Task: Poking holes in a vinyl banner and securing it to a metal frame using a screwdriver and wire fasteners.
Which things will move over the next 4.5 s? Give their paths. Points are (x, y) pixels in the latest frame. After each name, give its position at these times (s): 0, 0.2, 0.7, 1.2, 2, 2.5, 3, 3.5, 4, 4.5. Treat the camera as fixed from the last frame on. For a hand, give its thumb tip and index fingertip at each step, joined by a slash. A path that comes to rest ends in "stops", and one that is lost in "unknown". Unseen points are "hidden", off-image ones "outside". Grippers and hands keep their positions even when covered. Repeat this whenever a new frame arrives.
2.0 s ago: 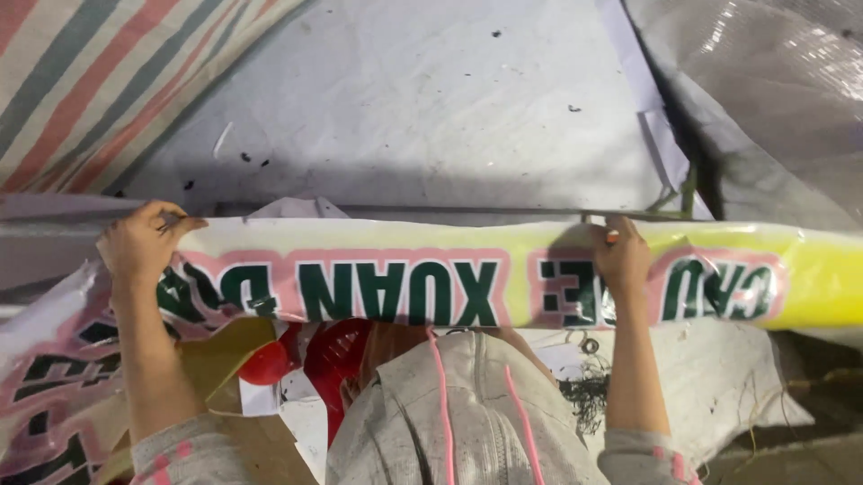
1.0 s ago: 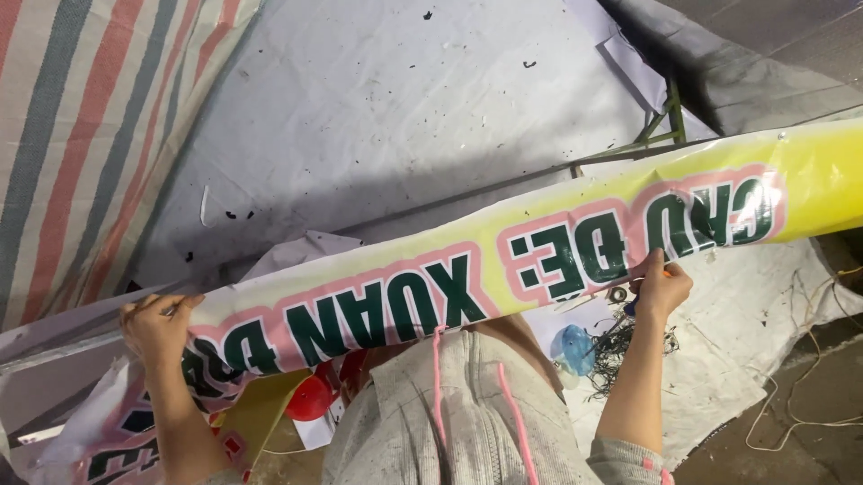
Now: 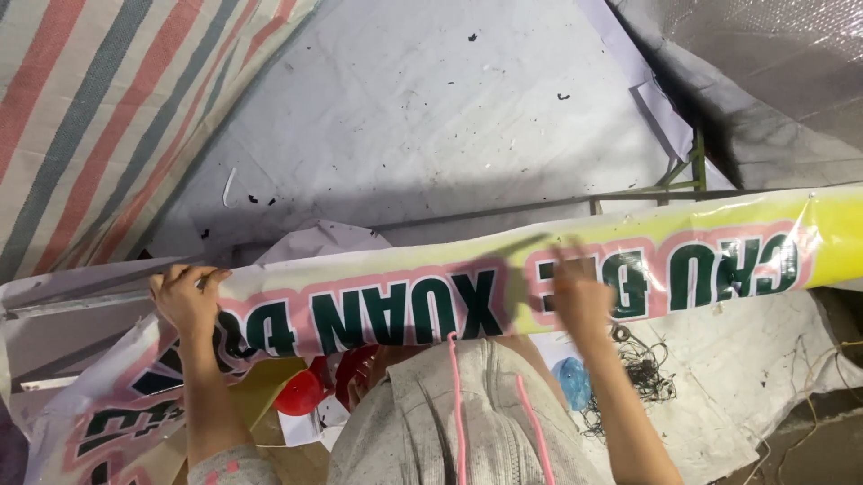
blue and orange screwdriver: (580, 299) (540, 309) (537, 311) (538, 310) (542, 297) (541, 293) (546, 298) (543, 294) stops
bunch of small dark wire fasteners: (202, 282) (203, 277) hidden hidden (435, 238) (411, 229) (415, 242) (432, 246) stops
left hand: (224, 271)/(216, 273) (227, 271)/(218, 272) (455, 242)/(449, 232) (456, 253)/(449, 255) (449, 237)/(444, 239) (412, 237)/(415, 221) (428, 233)/(434, 232) (443, 242)/(448, 233) stops
right hand: (559, 272)/(554, 246) (477, 280)/(468, 247) (477, 275)/(469, 243) (483, 281)/(481, 242) (484, 278)/(467, 236) (481, 282)/(465, 236) stops

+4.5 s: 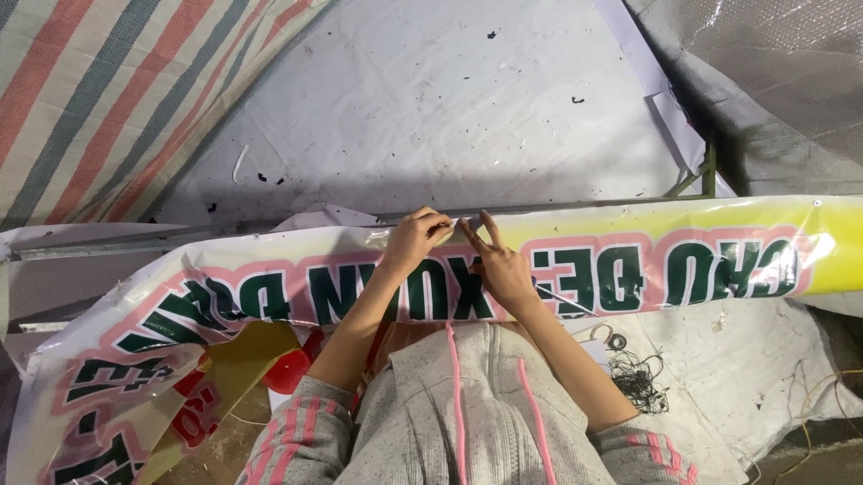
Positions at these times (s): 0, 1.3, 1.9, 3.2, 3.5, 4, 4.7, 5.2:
printed vinyl banner: (429, 275) (423, 274) (422, 274) (402, 275) stops
blue and orange screwdriver: (537, 284) (534, 282) (536, 282) (481, 238) (480, 239) (478, 239) (476, 242) (477, 233)
left hand: (448, 229)/(448, 224) (457, 219)/(450, 229) (455, 221)/(448, 229) (462, 227)/(457, 225) stops
right hand: (476, 268)/(460, 221) (487, 258)/(462, 220) (482, 257)/(463, 219) (524, 215)/(489, 240) (527, 215)/(490, 240) (500, 213)/(473, 242) (493, 223)/(465, 247) (502, 219)/(475, 241)

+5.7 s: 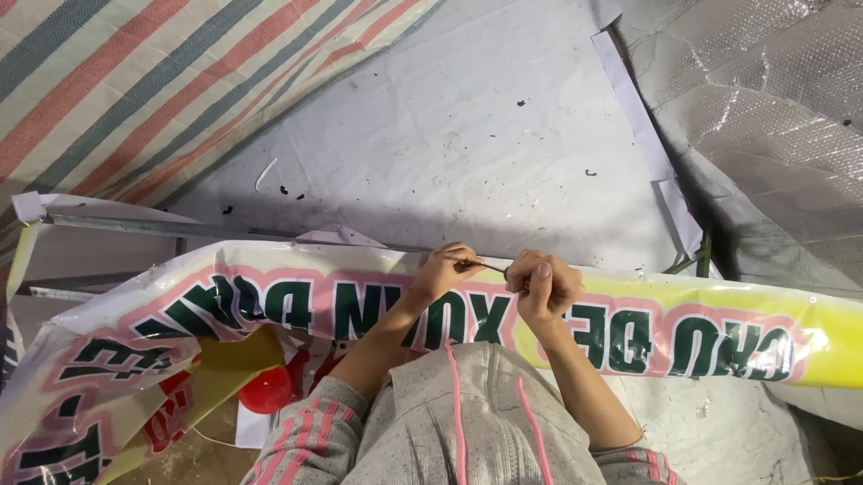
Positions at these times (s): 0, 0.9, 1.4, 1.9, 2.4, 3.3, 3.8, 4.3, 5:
blue and orange screwdriver: (516, 276) (516, 277) (517, 276) (516, 277) (514, 275) (543, 295) (539, 289) (543, 296) (544, 246)
right hand: (546, 262)/(514, 285) (545, 265)/(511, 284) (548, 264)/(513, 282) (547, 266)/(513, 281) (544, 265)/(512, 282) (499, 268)/(496, 259) (490, 265)/(501, 257) (491, 266)/(504, 256) (519, 235)/(532, 227)

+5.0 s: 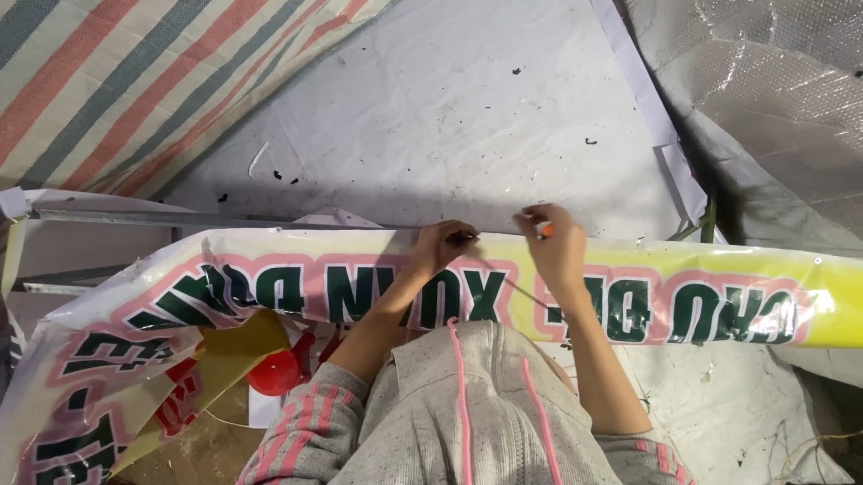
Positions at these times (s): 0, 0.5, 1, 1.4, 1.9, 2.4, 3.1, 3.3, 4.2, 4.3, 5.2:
blue and orange screwdriver: (539, 228) (524, 252) (517, 252) (514, 251) (512, 253) (511, 254) (512, 248) (509, 248) (517, 248) stops
right hand: (513, 218)/(527, 209) (573, 236)/(538, 253) (563, 235)/(530, 254) (559, 238)/(527, 255) (553, 240)/(522, 258) (545, 240)/(513, 257) (552, 233)/(519, 248) (527, 233)/(505, 240) (513, 245)/(534, 230) stops

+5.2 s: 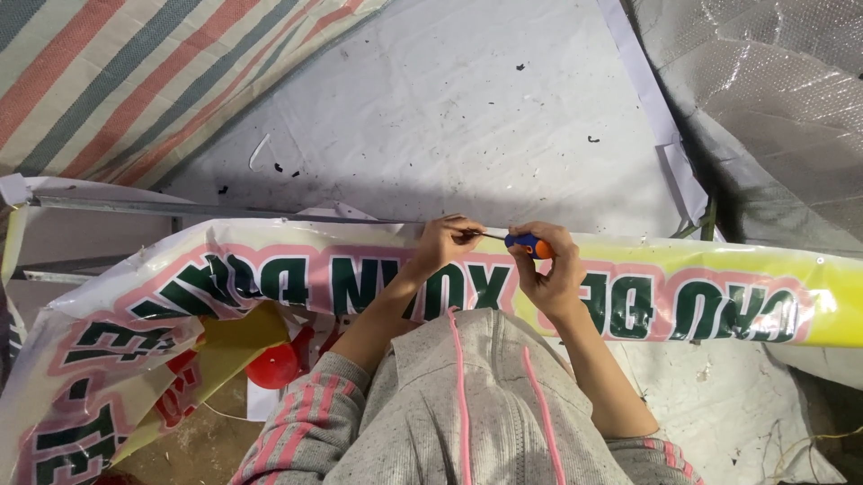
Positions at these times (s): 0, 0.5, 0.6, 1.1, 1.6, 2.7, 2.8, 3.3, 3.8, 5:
blue and orange screwdriver: (518, 242) (514, 247) (515, 247) (516, 248) (511, 250) (513, 250) (512, 249) (514, 249) (521, 263) (539, 331)
right hand: (511, 241)/(535, 229) (500, 250)/(522, 235) (502, 251)/(526, 236) (506, 249)/(528, 235) (500, 257)/(511, 238) (502, 256)/(524, 236) (499, 256)/(521, 235) (501, 255)/(525, 238) (510, 270)/(544, 270) (542, 349)/(548, 325)

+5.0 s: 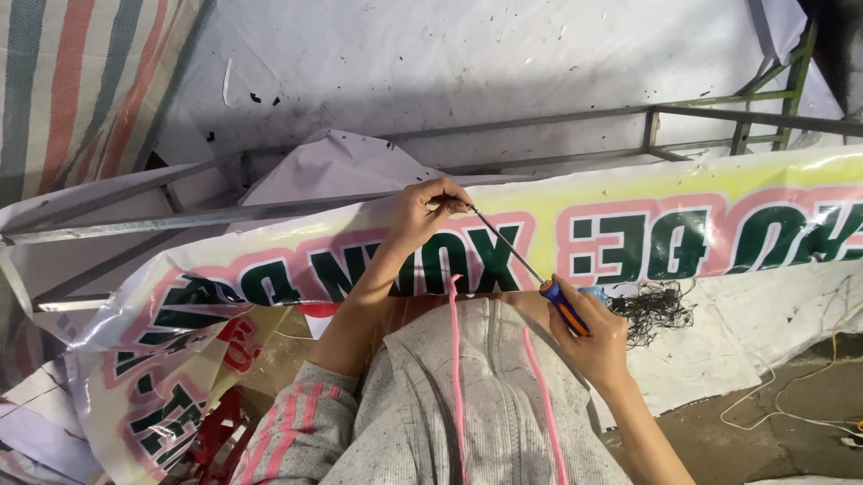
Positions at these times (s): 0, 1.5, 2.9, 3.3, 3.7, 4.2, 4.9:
printed vinyl banner: (434, 248) (438, 256) (437, 269) (436, 272) (434, 271) (435, 265) (448, 244)
blue and orange screwdriver: (546, 286) (546, 290) (550, 290) (545, 287) (539, 288) (543, 291) (529, 321)
bunch of small dark wire fasteners: (445, 203) (446, 208) (452, 211) (450, 209) (445, 205) (455, 214) (461, 218)
left hand: (468, 200)/(468, 201) (470, 197)/(468, 213) (469, 197)/(461, 223) (467, 199)/(456, 223) (467, 195)/(458, 214) (474, 207)/(471, 215) (488, 227)/(486, 224)
right hand: (552, 303)/(555, 278) (564, 303)/(558, 284) (551, 310)/(558, 284) (562, 303)/(552, 288) (536, 304)/(542, 275) (547, 310)/(546, 281) (500, 287)/(493, 230)

